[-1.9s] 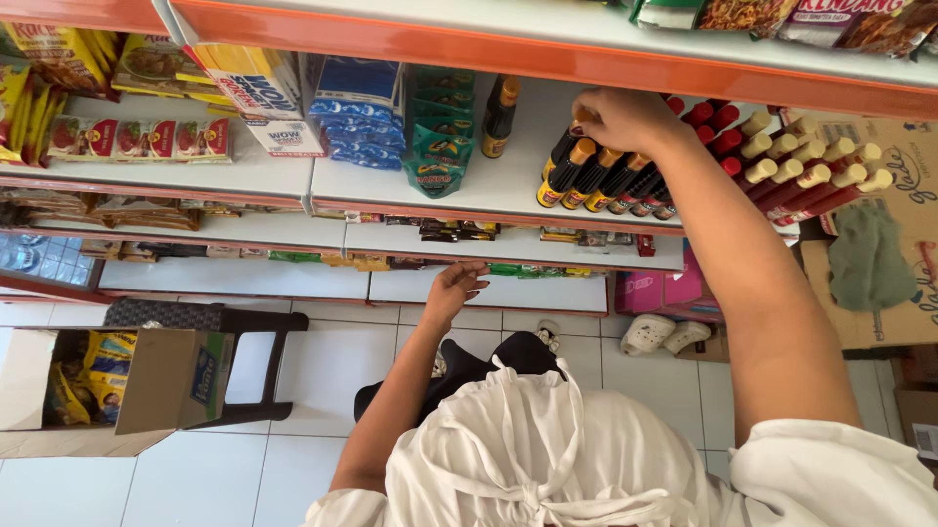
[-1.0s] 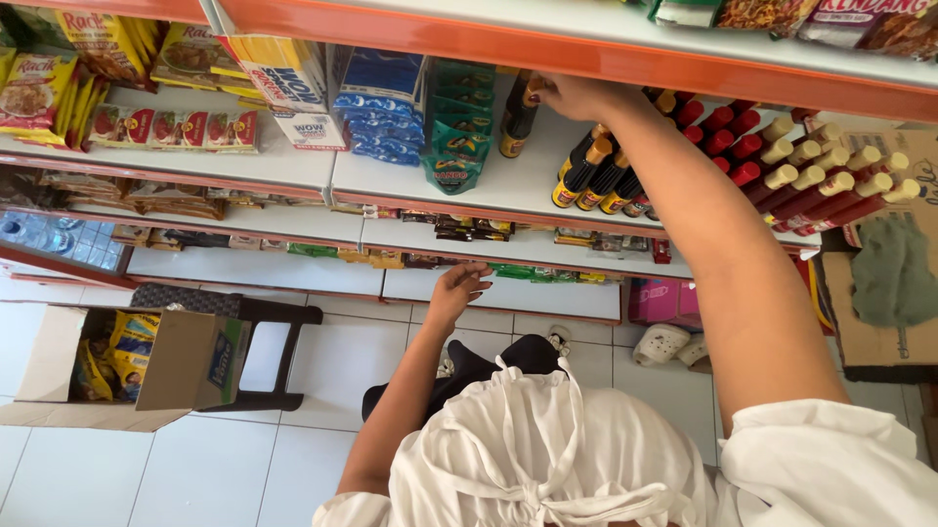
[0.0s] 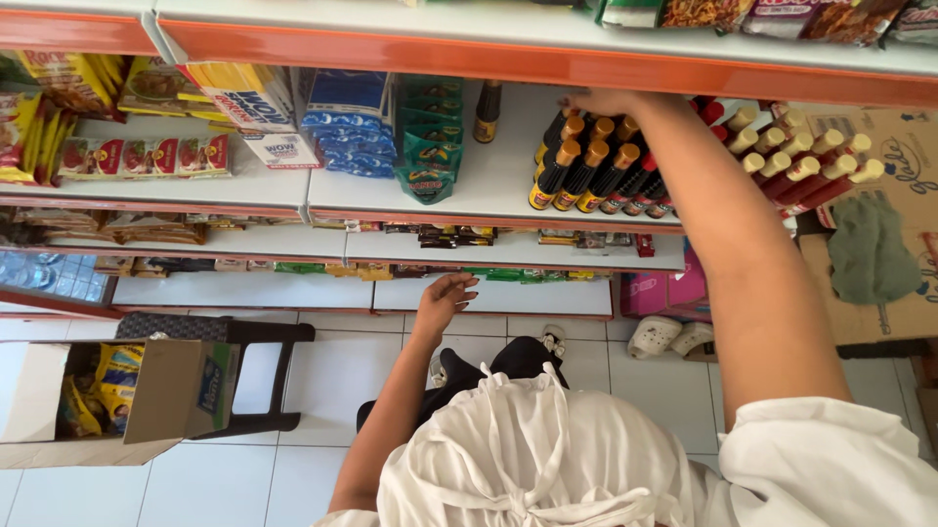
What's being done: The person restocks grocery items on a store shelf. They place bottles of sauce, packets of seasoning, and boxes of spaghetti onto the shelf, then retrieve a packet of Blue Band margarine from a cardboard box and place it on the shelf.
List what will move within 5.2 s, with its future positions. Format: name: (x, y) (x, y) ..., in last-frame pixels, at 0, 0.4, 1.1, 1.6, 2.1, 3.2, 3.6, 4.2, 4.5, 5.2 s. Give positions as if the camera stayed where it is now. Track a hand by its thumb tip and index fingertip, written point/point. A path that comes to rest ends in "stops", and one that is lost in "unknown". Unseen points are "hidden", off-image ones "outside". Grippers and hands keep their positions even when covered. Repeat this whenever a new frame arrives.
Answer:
dark sauce bottle with orange cap: (488, 111) (490, 110) (554, 111) (557, 113) (557, 122) (557, 122) (557, 122) (557, 122) (557, 122) hidden
green sauce pouches: (427, 168) (427, 168) (427, 168) (427, 168) (427, 168) (427, 168) (427, 168) (427, 168) (427, 168) (461, 174)
left hand: (461, 288)/(469, 277) (449, 284)/(455, 273) (462, 287)/(470, 278) (460, 290)/(469, 280) (461, 291)/(469, 281) (458, 300)/(466, 287) (460, 293)/(465, 284) (435, 288)/(439, 276) (410, 281)/(417, 270) (389, 284)/(399, 273)
right hand: (567, 95)/(571, 63) (493, 71)/(493, 37) (568, 70)/(571, 57) (567, 66)/(568, 56) (546, 78)/(554, 59) (498, 217)/(505, 189) (495, 219)/(502, 188) (502, 219)/(504, 194) (476, 196)/(479, 170) (498, 171)/(502, 171)

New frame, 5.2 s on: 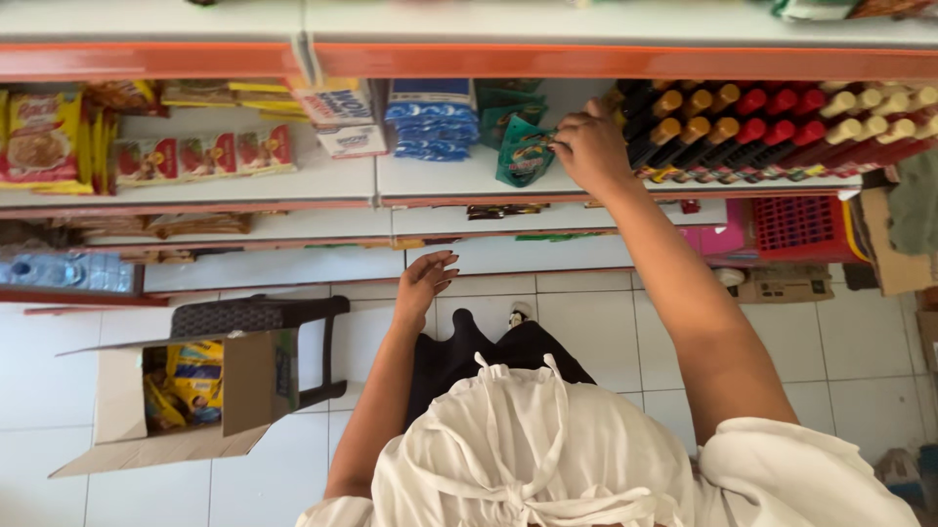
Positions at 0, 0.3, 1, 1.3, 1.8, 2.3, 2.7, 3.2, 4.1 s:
green sauce pouches: (523, 152) (576, 147) (576, 156) (574, 158) (572, 156) (576, 161) (584, 165) stops
green sauce pouches: (506, 123) (506, 123) (506, 123) (506, 123) (506, 123) (506, 123) (506, 123) (516, 124) (591, 123)
left hand: (440, 267)/(448, 255) (463, 259)/(471, 246) (472, 254)/(481, 243) (472, 253)/(481, 242) (467, 253)/(474, 243) (465, 254)/(472, 244) (464, 255)/(470, 243) (464, 259)/(470, 247) (471, 259)/(479, 250)
right hand: (557, 146)/(561, 146) (606, 142)/(611, 140) (591, 151)/(593, 156) (587, 164)/(587, 152) (586, 172)/(591, 161) (588, 171)/(599, 158) (573, 145)/(589, 125) (536, 104)/(534, 100) (614, 114)/(608, 108)

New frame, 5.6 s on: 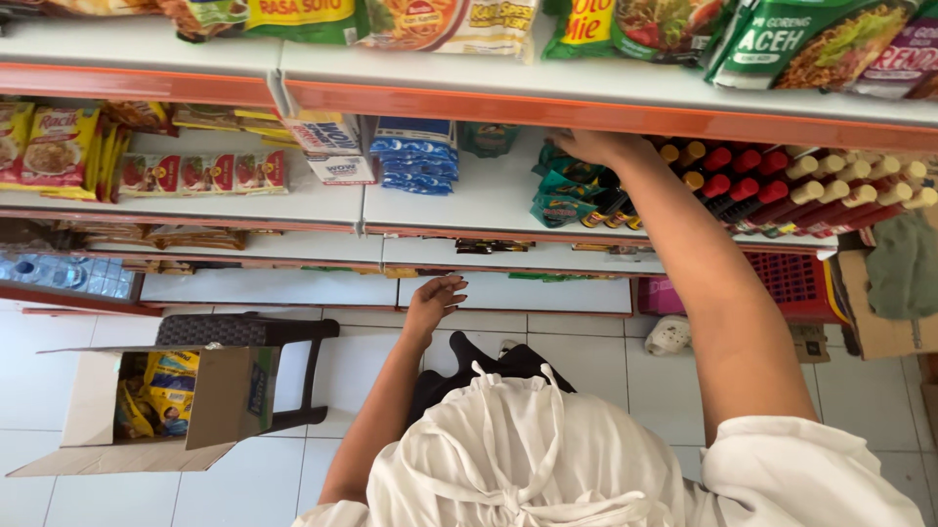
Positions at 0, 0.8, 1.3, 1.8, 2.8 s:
green sauce pouches: (488, 139) (560, 144) (574, 146) stops
right hand: (552, 132)/(553, 100) (577, 79)/(582, 51) (604, 79)/(617, 46) (545, 76)/(556, 40) (612, 36)/(629, 2)

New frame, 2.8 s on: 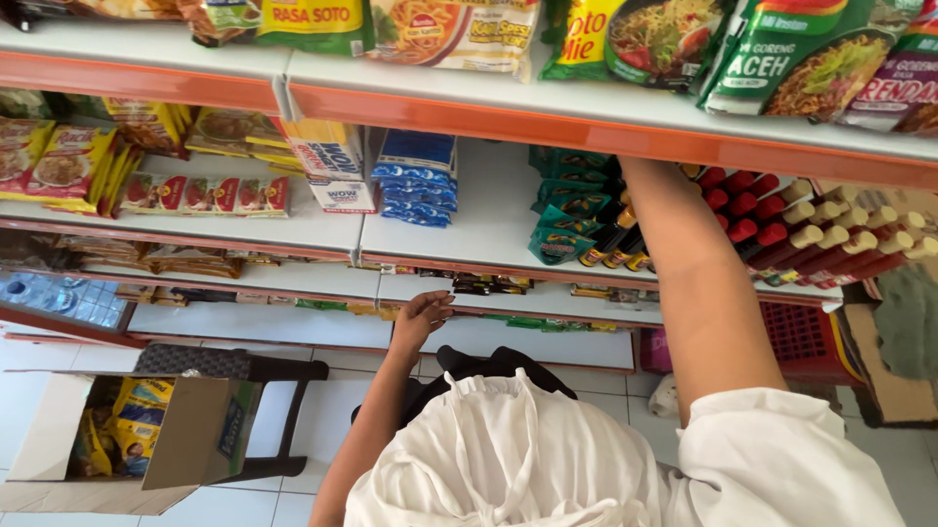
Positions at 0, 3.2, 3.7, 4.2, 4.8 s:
left hand: (437, 304)/(445, 295) (454, 310)/(461, 302) (453, 310)/(460, 302) (463, 307)/(469, 298) (511, 239)/(508, 222)

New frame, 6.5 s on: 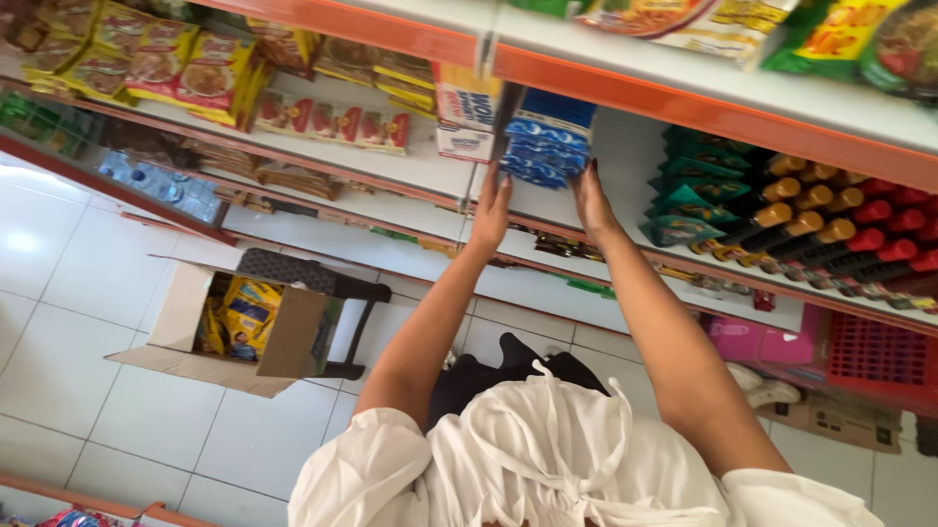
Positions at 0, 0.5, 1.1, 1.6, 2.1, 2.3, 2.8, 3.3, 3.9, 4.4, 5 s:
box of blue sachets: (548, 142) (549, 139) (555, 145) (557, 157) (580, 165) (597, 173) (613, 176) (610, 167) (608, 162) (589, 157) (588, 147)
left hand: (507, 182)/(496, 161) (513, 173)/(503, 156) (509, 162)/(511, 155) (520, 125)/(513, 126) (544, 128)/(541, 129) (559, 134)/(555, 135) (572, 137)/(568, 134) (566, 136)/(565, 132) (557, 146)/(559, 139) (533, 152)/(531, 140) (496, 116)/(426, 113)
right hand: (592, 162)/(578, 146) (598, 166)/(586, 147) (606, 161)/(581, 146) (610, 150)/(587, 137) (628, 173)/(606, 161) (641, 182)/(628, 167) (651, 183)/(645, 167) (644, 175)/(632, 162) (646, 170)/(630, 158) (629, 160)/(607, 148) (631, 159)/(605, 142)

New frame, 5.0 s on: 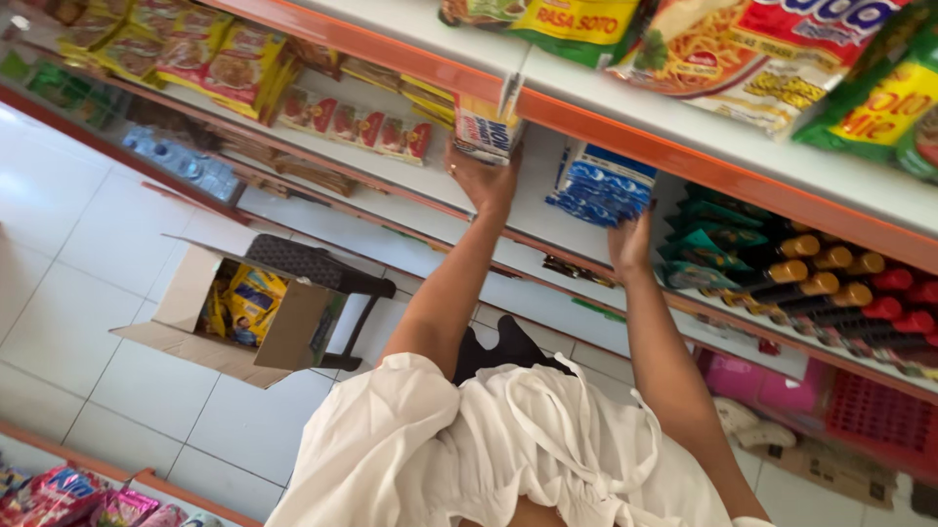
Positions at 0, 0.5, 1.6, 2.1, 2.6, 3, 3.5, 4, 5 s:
box of blue sachets: (605, 186) (608, 190) (594, 180) (593, 179) (558, 166) stops
WOW spaghetti display box: (487, 132) (480, 152) (457, 231) (484, 244) (592, 253) (611, 222) (620, 214) (632, 204) (646, 191)
left hand: (518, 143)/(450, 132) (508, 186)/(443, 170) (460, 304)/(391, 267) (474, 320)/(411, 277) (546, 322)/(502, 273) (597, 283)/(546, 245) (634, 251)/(570, 218) (640, 246)/(595, 193) (640, 209)/(604, 160)
right hand: (647, 200)/(623, 179) (649, 213)/(629, 190) (649, 161)/(622, 148) (617, 153)/(591, 143) (645, 296)/(623, 267) (658, 324)/(643, 279) (594, 285)/(632, 240) (613, 247)/(633, 226) (608, 270)/(631, 243)

